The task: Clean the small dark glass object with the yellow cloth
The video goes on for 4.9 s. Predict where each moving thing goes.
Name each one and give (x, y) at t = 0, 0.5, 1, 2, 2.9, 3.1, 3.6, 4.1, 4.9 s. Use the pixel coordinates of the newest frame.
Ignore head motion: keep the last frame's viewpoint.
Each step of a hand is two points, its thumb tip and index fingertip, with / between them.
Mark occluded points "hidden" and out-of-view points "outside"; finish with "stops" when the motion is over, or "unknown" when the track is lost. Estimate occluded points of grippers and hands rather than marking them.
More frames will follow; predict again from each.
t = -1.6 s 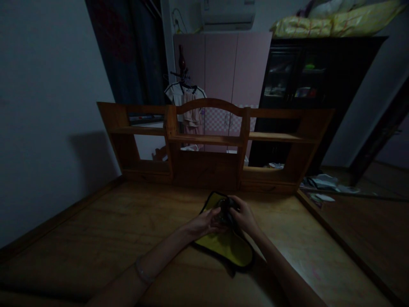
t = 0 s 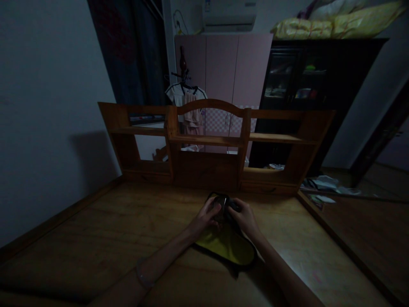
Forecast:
small dark glass object: (221, 210) (221, 210) (221, 212) (213, 203) (221, 211) (220, 211) (219, 212) (219, 211) (215, 206)
yellow cloth with dark trim: (226, 239) (226, 243) (226, 233) (214, 231) (217, 231) (222, 230) (223, 232) stops
left hand: (219, 205)/(221, 201) (223, 213)/(219, 200) (228, 224)/(224, 199) (217, 205)/(213, 192) (228, 230)/(224, 197) (228, 231)/(223, 198) (227, 230)/(221, 198) (227, 228)/(221, 198) (222, 217)/(220, 195)

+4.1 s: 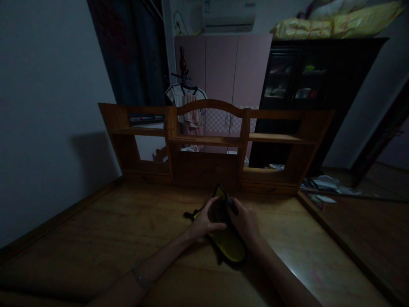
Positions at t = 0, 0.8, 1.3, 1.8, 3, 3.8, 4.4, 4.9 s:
yellow cloth with dark trim: (223, 232) (224, 233) (215, 241) (216, 242) (220, 241) (218, 235) (218, 240) (218, 239)
left hand: (226, 228)/(220, 198) (221, 217)/(219, 195) (224, 223)/(220, 198) (221, 218)/(221, 196) (224, 225)/(227, 201) (221, 229)/(230, 210) (224, 231)/(228, 206) (220, 228)/(228, 205)
right hand: (230, 207)/(228, 201) (226, 209)/(225, 202) (226, 211)/(221, 199) (227, 207)/(222, 203) (227, 211)/(223, 203) (224, 219)/(225, 203) (222, 215)/(228, 197) (226, 217)/(225, 199)

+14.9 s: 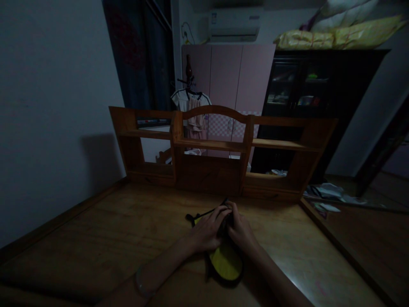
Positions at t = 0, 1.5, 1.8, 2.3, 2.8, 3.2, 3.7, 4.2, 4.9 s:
left hand: (224, 237)/(234, 212) (221, 231)/(229, 207) (221, 231)/(229, 207) (221, 231)/(228, 207) (220, 232)/(228, 207) (219, 231)/(229, 206) (219, 231)/(228, 207) (220, 231)/(229, 206) (222, 227)/(227, 204)

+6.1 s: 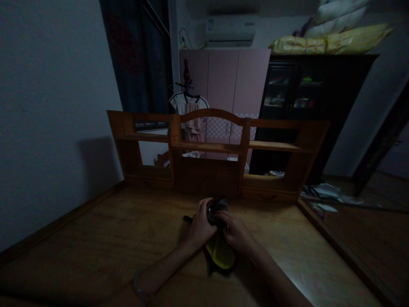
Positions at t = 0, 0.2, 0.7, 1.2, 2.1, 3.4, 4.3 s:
right hand: (226, 229)/(212, 218) (226, 229)/(213, 217) (225, 230)/(213, 219) (225, 230)/(214, 215) (221, 233)/(215, 213) (223, 236)/(214, 216) (222, 219)/(215, 210)

